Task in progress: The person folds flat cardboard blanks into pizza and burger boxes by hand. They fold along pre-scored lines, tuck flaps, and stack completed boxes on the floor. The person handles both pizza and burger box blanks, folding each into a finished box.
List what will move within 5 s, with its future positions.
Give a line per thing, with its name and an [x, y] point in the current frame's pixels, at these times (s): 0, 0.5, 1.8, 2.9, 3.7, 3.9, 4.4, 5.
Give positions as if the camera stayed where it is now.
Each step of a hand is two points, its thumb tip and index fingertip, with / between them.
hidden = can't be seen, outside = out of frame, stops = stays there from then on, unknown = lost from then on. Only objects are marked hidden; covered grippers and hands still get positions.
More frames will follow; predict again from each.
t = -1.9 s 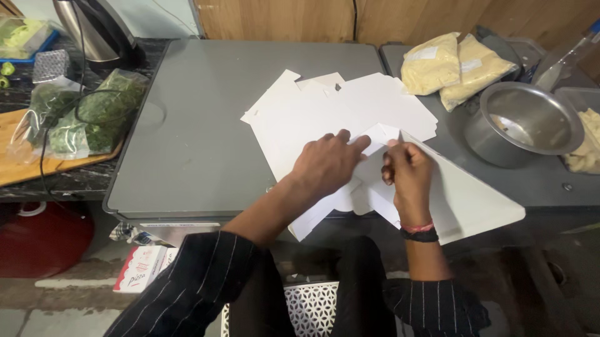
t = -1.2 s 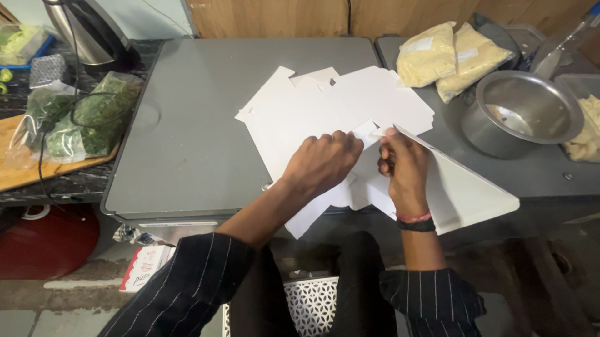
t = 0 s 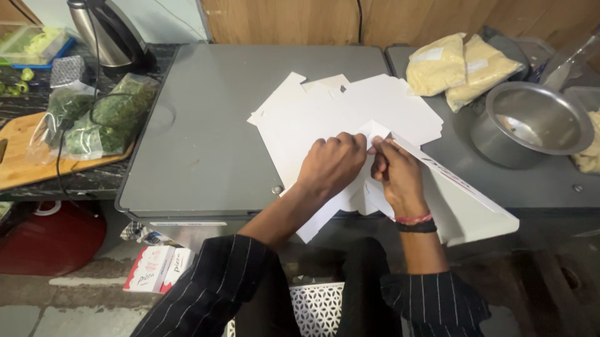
red and white pizza box: [417, 189] [419, 186] [361, 177] [352, 196] [347, 190] [336, 187] [342, 182] [339, 179]
left hand: [359, 149]/[346, 149] [351, 151]/[347, 147] [301, 155]/[298, 154] [316, 183]/[311, 161] [306, 199]/[298, 170] [299, 200]/[297, 171] [332, 266]/[341, 201] [336, 261]/[347, 194]
right hand: [380, 141]/[377, 150] [383, 140]/[379, 148] [415, 181]/[447, 156] [404, 215]/[402, 169] [374, 241]/[398, 194] [346, 242]/[372, 197] [334, 238]/[380, 189] [334, 240]/[368, 188]

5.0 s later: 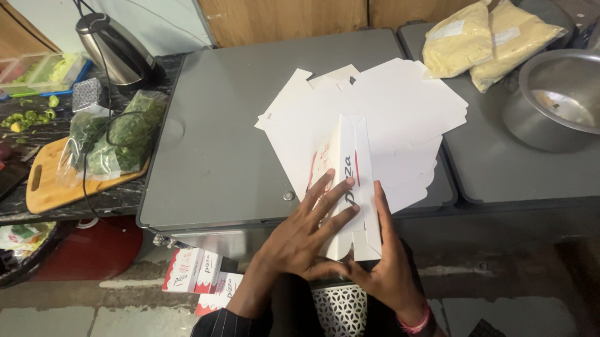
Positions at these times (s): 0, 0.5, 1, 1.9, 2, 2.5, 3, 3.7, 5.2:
red and white pizza box: [347, 187] [348, 184] [348, 184] [377, 184] [377, 183] [376, 184] [376, 182] [376, 175] [378, 166]
left hand: [350, 275]/[357, 203] [350, 246]/[345, 209] [359, 268]/[357, 205] [326, 226]/[322, 203] [330, 228]/[323, 203] [346, 232]/[331, 211] [344, 233]/[325, 205] [339, 215]/[332, 196] [343, 214]/[333, 197]
right hand: [344, 256]/[379, 196] [344, 256]/[370, 216] [340, 266]/[375, 206] [418, 229]/[431, 197] [417, 229]/[428, 200] [415, 231]/[421, 203] [415, 230]/[420, 200] [417, 220]/[420, 197] [359, 213]/[352, 208]

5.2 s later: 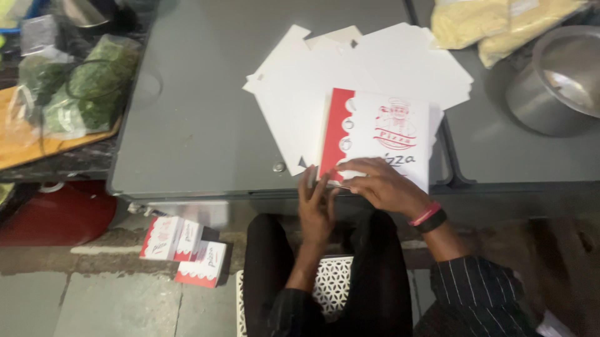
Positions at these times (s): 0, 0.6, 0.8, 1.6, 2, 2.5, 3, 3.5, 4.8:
red and white pizza box: [377, 140] [374, 142] [374, 143] [376, 140] [369, 150] [337, 200] [316, 265] [327, 305] [225, 318]
left hand: [336, 189]/[327, 171] [392, 201]/[422, 165] [404, 201]/[425, 167] [346, 207]/[357, 157] [331, 194]/[322, 177] [298, 250]/[302, 231] [334, 293]/[331, 275] [284, 328]/[270, 303] outside
right hand: [353, 189]/[346, 183] [405, 201]/[422, 183] [406, 197]/[418, 183] [410, 200]/[431, 174] [411, 195]/[419, 178] [358, 285]/[370, 285] [364, 308]/[381, 261] [353, 295]/[355, 256] [284, 324]/[279, 310]

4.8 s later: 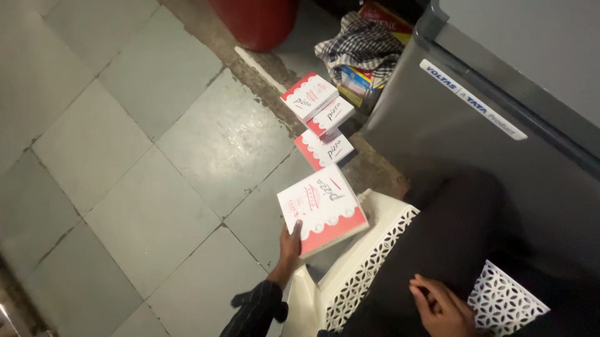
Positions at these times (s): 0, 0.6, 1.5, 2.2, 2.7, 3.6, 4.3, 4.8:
red and white pizza box: [322, 210] [336, 132] stops
left hand: [300, 215]/[300, 211] [309, 179]/[291, 170] outside outside outside outside outside outside
right hand: [413, 290]/[419, 275] [454, 306]/[455, 295] [501, 314]/[495, 311] outside outside outside outside outside

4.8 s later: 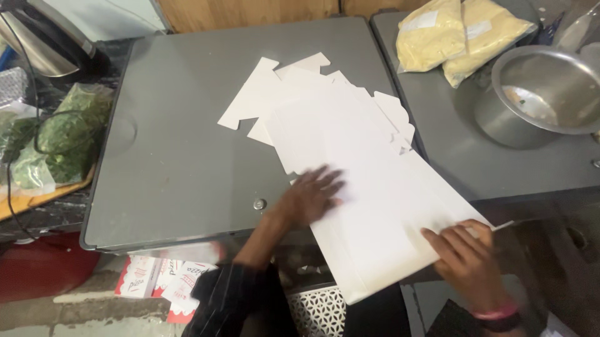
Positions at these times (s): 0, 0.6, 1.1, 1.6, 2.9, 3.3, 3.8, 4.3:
pizza box blank: [366, 183] [335, 157] [378, 142] [333, 140] [338, 144] [356, 142] [335, 133] [330, 137]
left hand: [346, 205]/[350, 187] [325, 193]/[333, 182] [332, 210]/[322, 181] [332, 179]/[330, 149] [318, 213]/[293, 183] [291, 208]/[267, 173] [292, 202]/[290, 196] [295, 172]/[269, 168]
right hand: [439, 246]/[424, 231] [358, 147]/[362, 102] [404, 140]/[414, 127] [375, 140]/[394, 122] [387, 144]/[399, 140] [421, 161]/[419, 155] [421, 202]/[405, 173] [364, 177]/[381, 154]

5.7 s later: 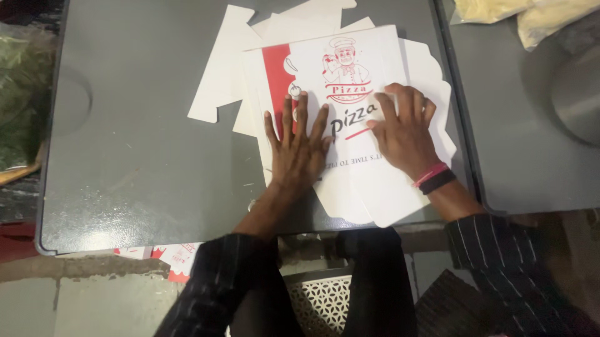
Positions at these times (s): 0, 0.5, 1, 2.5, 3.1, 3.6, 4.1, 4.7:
pizza box blank: [330, 105] [337, 108] [373, 148] [376, 156] [363, 171] [359, 172] [322, 149] [474, 93]
left hand: [330, 138]/[325, 105] [291, 123]/[248, 104] [456, 279]/[453, 256] [325, 207]/[332, 206] [318, 176]/[327, 162] [306, 207]/[311, 180] [266, 144]/[259, 109] [280, 155]/[244, 117]
right hand: [363, 124]/[365, 101] [395, 152]/[411, 136] [408, 222]/[413, 211] [381, 215]/[378, 205] [359, 208]/[364, 177] [400, 205]/[402, 179] [451, 239]/[429, 237] [550, 177]/[561, 178]

